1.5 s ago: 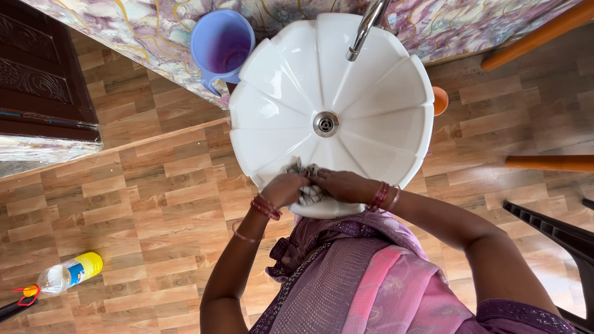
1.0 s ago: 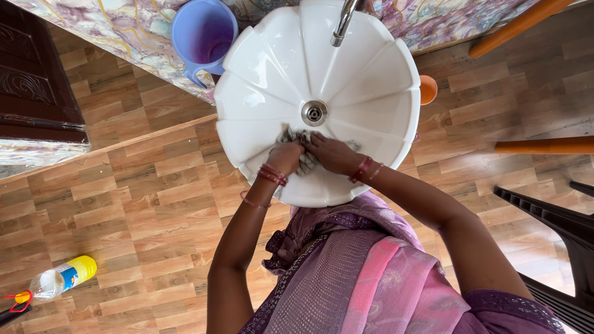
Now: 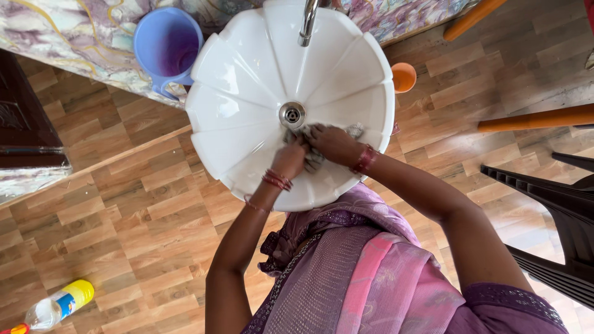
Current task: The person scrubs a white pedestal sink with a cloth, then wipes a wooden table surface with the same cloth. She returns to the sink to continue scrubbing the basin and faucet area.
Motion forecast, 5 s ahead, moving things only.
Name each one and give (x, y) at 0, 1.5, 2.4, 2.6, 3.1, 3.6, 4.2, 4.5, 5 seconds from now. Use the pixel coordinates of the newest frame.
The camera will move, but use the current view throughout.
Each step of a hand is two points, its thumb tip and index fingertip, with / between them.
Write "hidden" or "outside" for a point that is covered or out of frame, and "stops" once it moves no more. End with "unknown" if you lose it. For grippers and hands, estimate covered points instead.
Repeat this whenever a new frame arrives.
grey checked cloth: (311, 148) (338, 123) (341, 77) (325, 76) (321, 122) (325, 142) (333, 180) (326, 163) (312, 187)
left hand: (301, 155)/(305, 150) (334, 138)/(337, 125) (344, 95)/(340, 72) (325, 95)/(320, 71) (330, 135)/(322, 126) (322, 159)/(318, 156) (320, 190)/(322, 188) (318, 173)/(316, 172) (296, 196)/(295, 194)
right hand: (319, 145)/(315, 138) (334, 117)/(335, 116) (345, 75)/(342, 73) (327, 70)/(320, 68) (335, 118)/(321, 118) (331, 137)/(320, 138) (347, 183)/(338, 182) (330, 160)/(327, 160) (323, 194)/(310, 185)

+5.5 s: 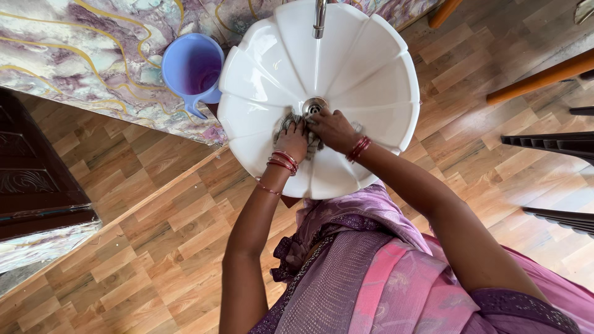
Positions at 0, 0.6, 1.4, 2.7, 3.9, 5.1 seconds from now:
grey checked cloth: (305, 131) (318, 172) (340, 162) (324, 121) (353, 143) (319, 141)
left hand: (304, 142)/(303, 134) (304, 184)/(305, 184) (332, 180)/(333, 175) (323, 142)/(319, 122) (350, 163)/(347, 159) (313, 151)/(314, 149)
right hand: (319, 135)/(311, 129) (329, 168)/(320, 166) (346, 153)/(345, 154) (323, 114)/(320, 116) (362, 130)/(351, 138) (326, 133)/(312, 130)

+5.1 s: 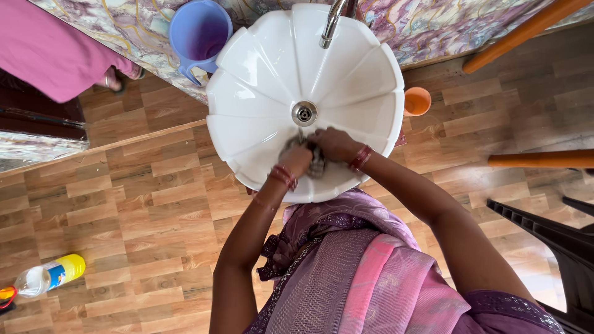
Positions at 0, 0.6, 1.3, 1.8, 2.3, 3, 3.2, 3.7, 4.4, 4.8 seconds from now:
grey checked cloth: (312, 153) (294, 175) (294, 148) (275, 129) (282, 63) (309, 107) (325, 100) (319, 80) (360, 156) (342, 92)
left hand: (303, 160)/(305, 159) (283, 181)/(283, 181) (291, 162)/(287, 154) (278, 145)/(276, 126) (270, 83)/(273, 63) (296, 122)/(307, 105) (313, 119)/(322, 97) (308, 103)/(313, 77) (347, 178)/(355, 158) (343, 120)/(338, 99)
right hand: (320, 149)/(308, 142) (309, 181)/(297, 169) (300, 157)/(297, 142) (285, 136)/(278, 124) (296, 80)/(282, 58) (322, 113)/(311, 101) (336, 105)/(329, 94) (327, 78)/(318, 60) (372, 146)/(362, 149) (349, 87)/(348, 87)

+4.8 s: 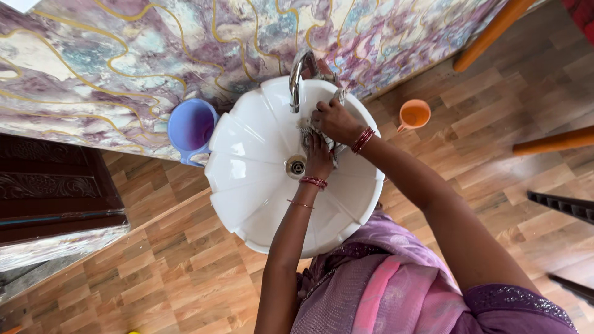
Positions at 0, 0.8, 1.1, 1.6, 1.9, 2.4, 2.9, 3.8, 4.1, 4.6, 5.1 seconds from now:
grey checked cloth: (321, 131) (329, 195) (309, 169) (319, 227) (312, 181) (322, 218) (309, 159) (297, 152) (282, 174) (252, 122) (277, 156)
left hand: (330, 154)/(322, 135) (324, 214)/(324, 211) (312, 186)/(309, 174) (309, 234)/(308, 232) (307, 189)/(304, 188) (308, 226)/(306, 224) (307, 170)/(308, 169) (303, 161)/(300, 153) (295, 185)/(288, 178) (254, 147)/(251, 130) (277, 170)/(278, 157)
right hand: (323, 128)/(323, 127) (331, 188)/(328, 188) (306, 165)/(302, 164) (328, 218)/(320, 219) (314, 173)/(316, 173) (338, 216)/(329, 214) (324, 164)/(316, 162) (314, 157)/(307, 149) (297, 174)/(288, 167) (264, 123)/(253, 118) (291, 155)/(278, 152)

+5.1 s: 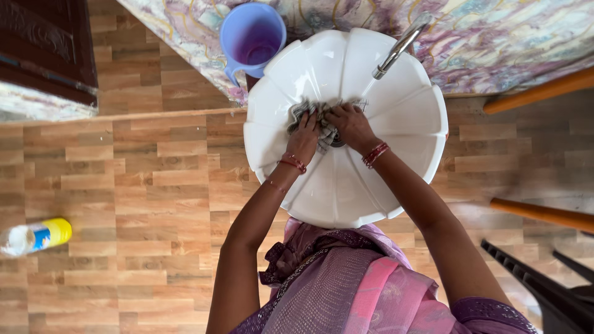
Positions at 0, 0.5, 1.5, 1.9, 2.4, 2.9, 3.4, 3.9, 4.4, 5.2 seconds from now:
grey checked cloth: (321, 121) (319, 89) (357, 94) (351, 142) (348, 165) (337, 176) (316, 163) (312, 189) (304, 145) (288, 109)
left hand: (312, 135)/(318, 122) (320, 110)/(321, 98) (356, 116)/(359, 97) (349, 163)/(351, 146) (346, 184)/(345, 157) (331, 187)/(332, 178) (314, 171)/(315, 172) (306, 197)/(307, 199) (311, 156)/(312, 141) (295, 126)/(292, 108)
right hand: (339, 125)/(328, 117) (338, 98)/(326, 88) (363, 91)/(360, 87) (359, 140)/(356, 136) (356, 157)/(348, 154) (348, 172)/(342, 169) (326, 158)/(321, 156) (326, 201)/(320, 186) (325, 149)/(318, 142) (298, 114)/(291, 107)

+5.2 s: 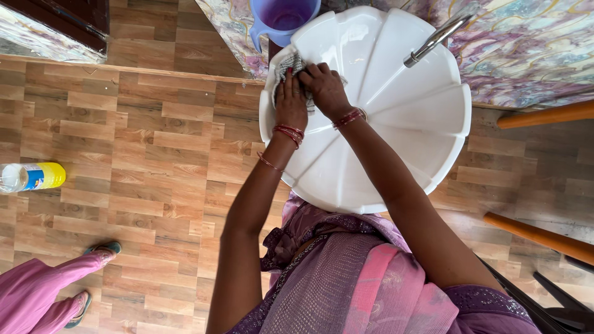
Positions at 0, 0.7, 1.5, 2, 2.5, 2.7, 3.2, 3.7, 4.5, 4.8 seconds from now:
grey checked cloth: (297, 80) (310, 77) (332, 105) (340, 54) (361, 107) (383, 131) (404, 74) (369, 123) (368, 128) (350, 134)
left hand: (302, 100)/(301, 81) (312, 96)/(316, 83) (320, 122)/(336, 102) (329, 77)/(340, 50) (350, 126)/(361, 101) (370, 150)/(382, 127) (392, 101)/(401, 74) (361, 141)/(367, 119) (359, 140)/(366, 124) (343, 141)/(354, 122)
right hand: (308, 86)/(301, 78) (328, 81)/(322, 74) (348, 106)/(340, 98) (354, 55)/(346, 40) (385, 112)/(370, 95) (402, 131)/(392, 120) (416, 74)/(413, 68) (383, 125)/(376, 117) (380, 120)/(375, 120) (366, 139)/(359, 127)

